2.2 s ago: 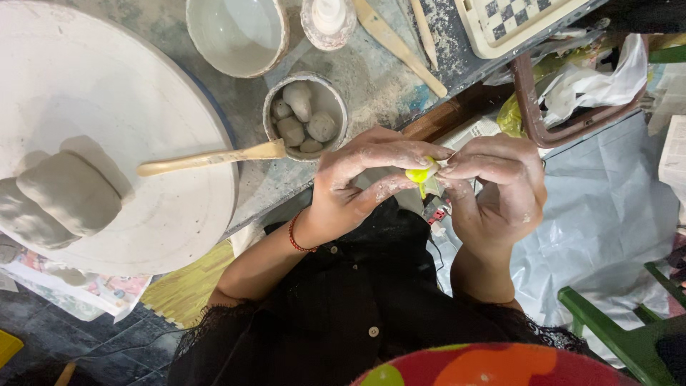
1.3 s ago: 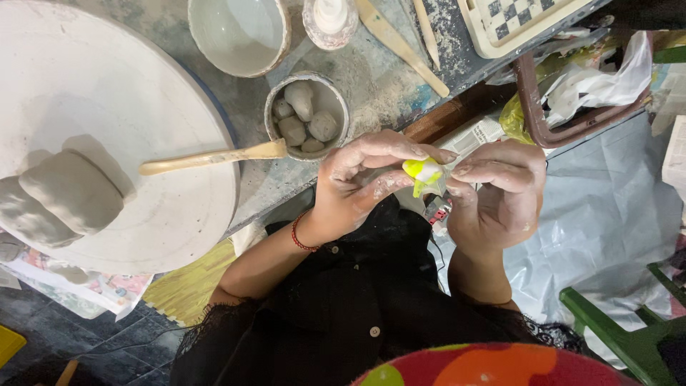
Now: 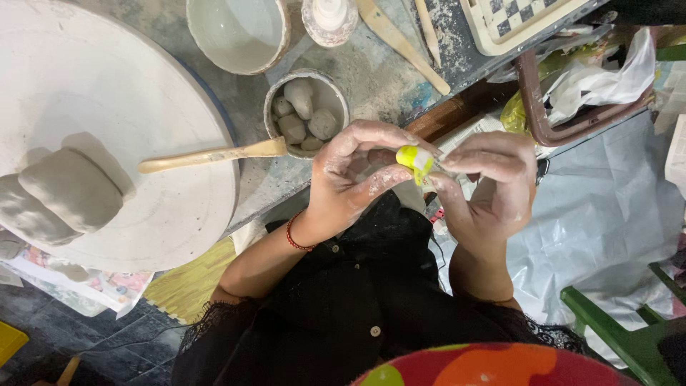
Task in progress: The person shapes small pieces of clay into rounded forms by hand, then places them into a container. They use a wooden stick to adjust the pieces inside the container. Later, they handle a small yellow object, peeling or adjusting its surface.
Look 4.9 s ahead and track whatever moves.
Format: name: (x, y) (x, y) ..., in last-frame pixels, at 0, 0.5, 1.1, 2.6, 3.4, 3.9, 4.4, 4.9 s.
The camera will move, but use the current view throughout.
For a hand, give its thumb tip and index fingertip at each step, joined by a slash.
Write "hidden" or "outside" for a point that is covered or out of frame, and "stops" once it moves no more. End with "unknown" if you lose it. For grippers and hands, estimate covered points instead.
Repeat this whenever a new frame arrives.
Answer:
small clay piece with yellow coating: (415, 160) (412, 182) (414, 180) (560, 115) (459, 158) (434, 142) (418, 149) (412, 151)
left hand: (406, 177)/(406, 142) (415, 214)/(411, 161) (422, 205)/(413, 157) (551, 121)/(571, 103) (441, 181)/(441, 174) (424, 167)/(411, 149) (413, 172)/(389, 147) (407, 171)/(380, 135)
right hand: (427, 174)/(455, 161) (423, 192)/(439, 175) (432, 191)/(450, 178) (618, 90)/(618, 102) (462, 165)/(478, 163) (442, 145)/(453, 146) (433, 149)/(446, 142) (433, 148)/(449, 146)

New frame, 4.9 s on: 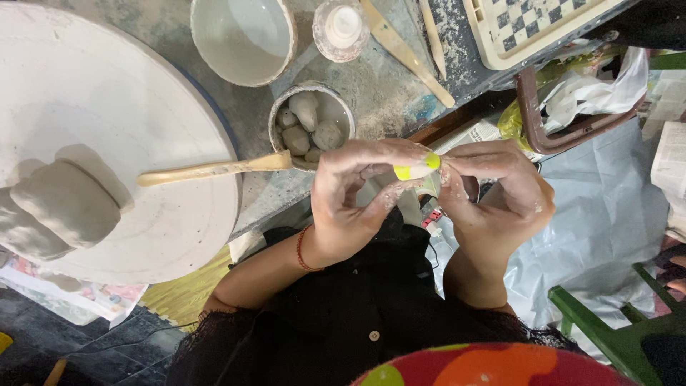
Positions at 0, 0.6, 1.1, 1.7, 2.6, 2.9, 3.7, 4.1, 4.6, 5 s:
small clay piece with yellow coating: (417, 167) (409, 177) (406, 177) (408, 173) (409, 172) (409, 170) (399, 174) (399, 169) (396, 163) (390, 148)
left hand: (411, 187)/(386, 153) (404, 202)/(377, 153) (407, 192)/(390, 162) (402, 194)/(374, 135) (405, 183)/(387, 138) (404, 185)/(388, 128) (401, 181)/(349, 116) (397, 183)/(352, 116) (397, 183)/(351, 115) (391, 164)/(337, 92)
right hand: (436, 163)/(452, 163) (433, 172)/(450, 174) (418, 175)/(431, 174) (429, 169)/(448, 170) (416, 173)/(430, 169) (420, 165)/(440, 168) (416, 169)/(429, 162) (419, 163)/(433, 158) (419, 164)/(436, 155) (409, 150)/(418, 139)

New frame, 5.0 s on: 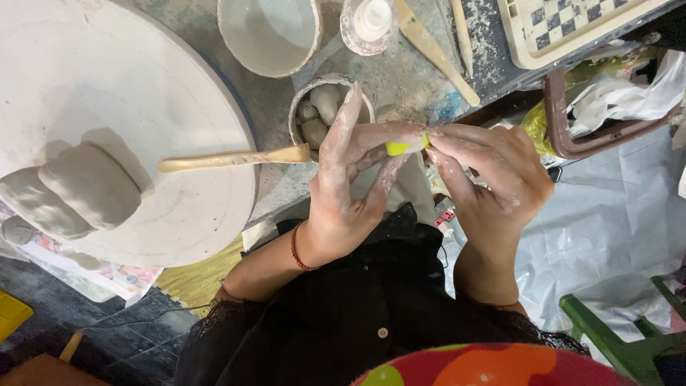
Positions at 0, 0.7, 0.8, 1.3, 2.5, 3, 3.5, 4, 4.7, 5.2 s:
small clay piece with yellow coating: (407, 145) (417, 142) (422, 148) (409, 141) (420, 131) (436, 131) (442, 136) (443, 134) (442, 134) (438, 128)
left hand: (407, 162)/(357, 85) (412, 164)/(359, 89) (417, 169)/(374, 100) (408, 159)/(408, 155) (415, 149)/(407, 153) (430, 154)/(414, 121) (419, 151)/(433, 118) (408, 150)/(431, 117) (418, 143)/(433, 114) (426, 143)/(428, 107)
right hand: (426, 148)/(437, 137) (437, 138)/(449, 131) (440, 137)/(451, 128) (427, 116)/(437, 112) (449, 111)/(461, 112) (436, 140)/(452, 122) (445, 147)/(452, 128) (443, 142)/(450, 128) (442, 139)/(451, 126) (441, 136)/(444, 120)

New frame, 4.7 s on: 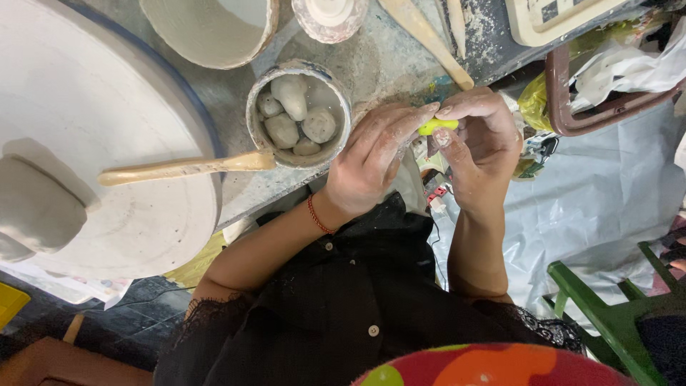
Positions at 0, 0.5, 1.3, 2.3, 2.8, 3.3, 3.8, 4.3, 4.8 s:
small clay piece with yellow coating: (437, 125) (432, 120) (426, 122) (424, 116) (418, 111) (423, 106) (426, 108) stops
left hand: (409, 134)/(427, 105) (419, 136)/(420, 98) (414, 135)/(425, 102) (421, 134)/(424, 95) (418, 124)/(417, 89) (414, 119)/(415, 87) (414, 123)/(406, 94) (414, 128)/(405, 101) (412, 129)/(411, 102)
right hand: (437, 131)/(448, 116) (436, 128)/(440, 109) (434, 125)/(448, 113) (429, 120)/(448, 107) (428, 108)/(441, 102) (447, 100)/(457, 93) (436, 123)/(448, 96) (443, 121)/(447, 111) (439, 122)/(446, 112)

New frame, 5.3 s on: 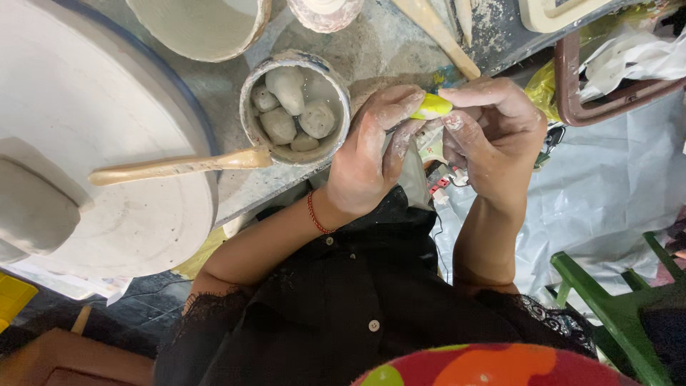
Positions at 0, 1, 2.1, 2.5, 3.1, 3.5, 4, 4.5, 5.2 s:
left hand: (416, 125)/(412, 96) (406, 132)/(419, 103) (414, 124)/(421, 96) (421, 121)/(416, 96) (403, 129)/(424, 105) (417, 126)/(426, 94) (409, 125)/(429, 87) (402, 128)/(427, 84) (427, 127)/(432, 83)

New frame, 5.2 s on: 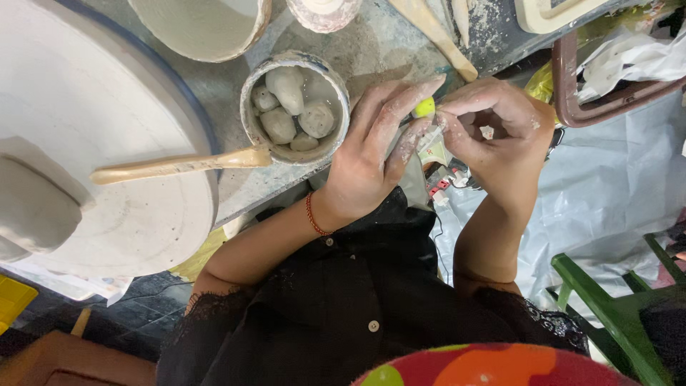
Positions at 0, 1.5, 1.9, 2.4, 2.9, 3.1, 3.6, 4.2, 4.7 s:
left hand: (424, 127)/(427, 83) (411, 120)/(412, 90) (414, 120)/(417, 88) (421, 122)/(422, 86) (422, 118)/(422, 89) (423, 118)/(424, 93) (423, 123)/(424, 90) (426, 127)/(411, 72) (419, 124)/(410, 71)
right hand: (437, 113)/(448, 112) (440, 108)/(449, 94) (439, 104)/(448, 94) (442, 98)/(451, 94) (444, 99)/(454, 97) (444, 98)/(453, 97) (445, 98)/(455, 95) (443, 101)/(453, 97) (443, 103)/(449, 93)

